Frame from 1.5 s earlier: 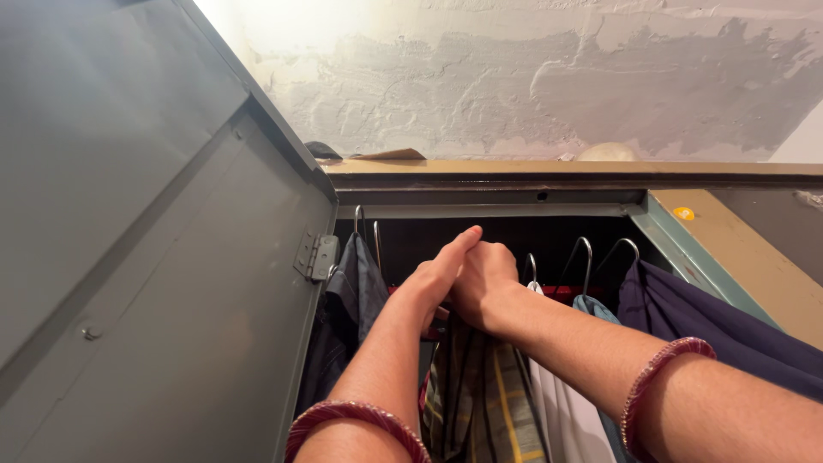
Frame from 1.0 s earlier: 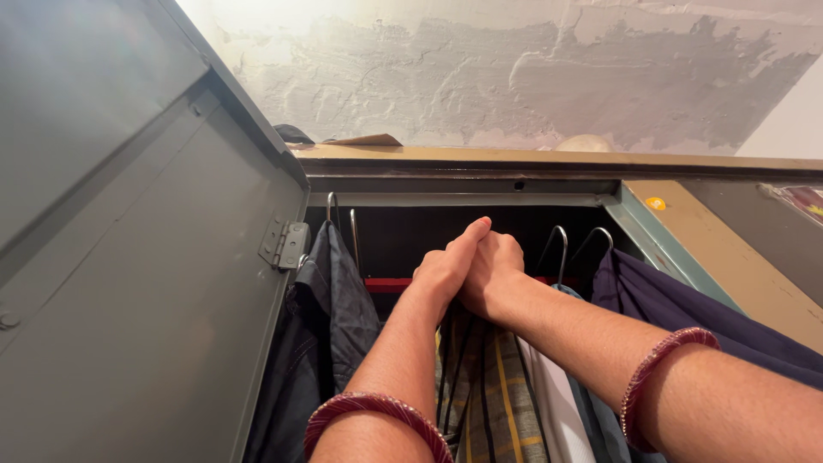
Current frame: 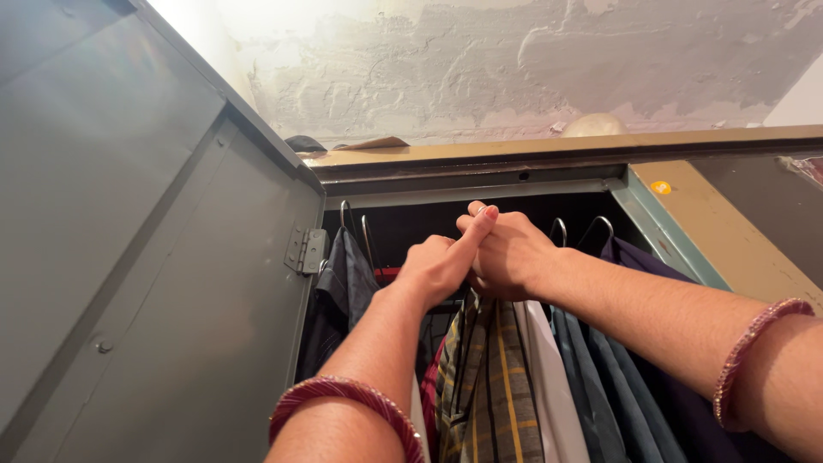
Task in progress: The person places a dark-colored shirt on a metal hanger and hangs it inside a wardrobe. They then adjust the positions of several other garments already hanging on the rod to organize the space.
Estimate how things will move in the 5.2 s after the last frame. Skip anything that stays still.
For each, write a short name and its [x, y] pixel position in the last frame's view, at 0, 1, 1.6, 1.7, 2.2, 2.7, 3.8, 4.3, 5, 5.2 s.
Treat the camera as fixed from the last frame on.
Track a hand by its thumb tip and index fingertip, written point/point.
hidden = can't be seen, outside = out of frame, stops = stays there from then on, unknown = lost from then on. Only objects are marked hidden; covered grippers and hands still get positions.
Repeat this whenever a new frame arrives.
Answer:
dark navy shirt on metal hanger: [337, 302] [372, 346] [384, 355] [387, 351] [392, 368] [391, 387] [369, 274] stops
cream garment on metal hanger: [418, 412] [418, 412] [421, 402] [421, 401] [423, 395] [423, 387] [443, 396] [444, 374] [421, 385] [414, 388]
grey and yellow plaid shirt on hanger: [491, 386] [482, 371] stops
left hand: [492, 211]/[453, 253] [384, 202]/[365, 187] [386, 227]/[391, 212] [394, 235]/[397, 215] [412, 265]/[399, 255] [410, 193]/[400, 266] [455, 242]/[430, 272] [460, 244]/[434, 269] [434, 257]/[406, 270] [429, 258]/[401, 270]
right hand: [477, 272]/[480, 255] [376, 223]/[389, 210] [401, 243]/[411, 231] [407, 249]/[416, 242] [400, 270]/[401, 283] [396, 303]/[417, 306] [442, 290]/[443, 298] [445, 275]/[433, 282] [460, 313]/[442, 318] [453, 320]/[435, 324]

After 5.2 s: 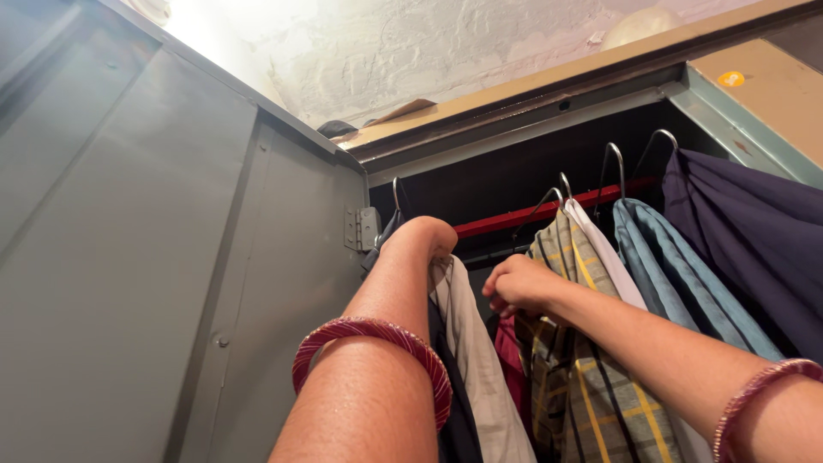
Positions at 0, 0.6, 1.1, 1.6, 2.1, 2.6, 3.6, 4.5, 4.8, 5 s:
cream garment on metal hanger: [478, 367] [505, 378] [498, 381] [513, 392] [531, 396] [519, 400] [501, 355] [506, 336] [507, 336] [513, 336]
left hand: [470, 230]/[443, 246] [486, 242]/[460, 260] [484, 244]/[460, 259] [490, 252]/[463, 265] [490, 256]/[462, 263] [490, 249]/[441, 247] [485, 268]/[486, 268] [503, 259]/[498, 241] [507, 259]/[508, 237] [514, 257]/[507, 235]
right hand: [507, 288]/[490, 295] [457, 302]/[460, 300] [448, 327]/[451, 311] [456, 321]/[456, 306] [486, 302]/[481, 297] [456, 224]/[459, 243] [460, 244]/[465, 237] [484, 236]/[495, 230] [481, 241]/[501, 229] [491, 235]/[504, 224]

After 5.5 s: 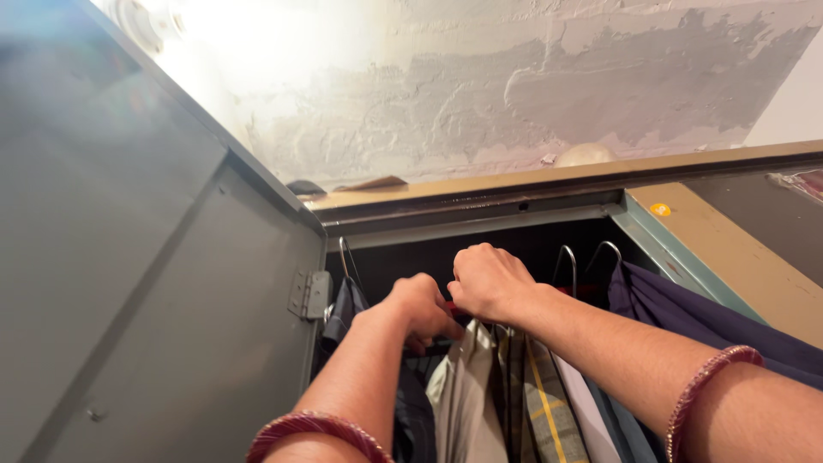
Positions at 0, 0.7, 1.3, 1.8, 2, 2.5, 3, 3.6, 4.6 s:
dark navy shirt on metal hanger: [405, 405] [388, 390] [399, 396] [391, 404] [391, 402] [391, 400] [424, 407] [436, 420] outside
cream garment on metal hanger: [464, 399] [479, 416] stops
left hand: [460, 336]/[442, 328] [367, 272]/[363, 257] [387, 281]/[367, 260] [371, 269]/[366, 264] [363, 255]/[362, 253] [366, 247]/[367, 248] [401, 278]/[396, 265] [420, 282]/[391, 247] [492, 413]/[462, 331]
right hand: [458, 288]/[470, 291] [411, 246]/[402, 249] [380, 322]/[374, 307] [384, 317]/[375, 301] [376, 311]/[367, 285] [383, 303]/[372, 281] [403, 316]/[407, 302] [424, 320]/[421, 282] [520, 378]/[503, 322]

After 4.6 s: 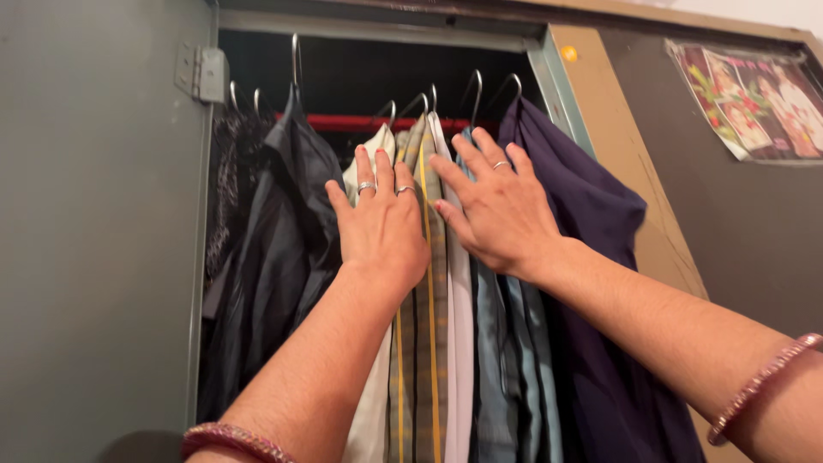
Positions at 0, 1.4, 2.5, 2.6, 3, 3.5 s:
left hand: [408, 233]/[396, 162] [407, 378]/[390, 316] outside outside unknown
right hand: [440, 207]/[436, 158] [422, 359]/[409, 306] outside outside unknown

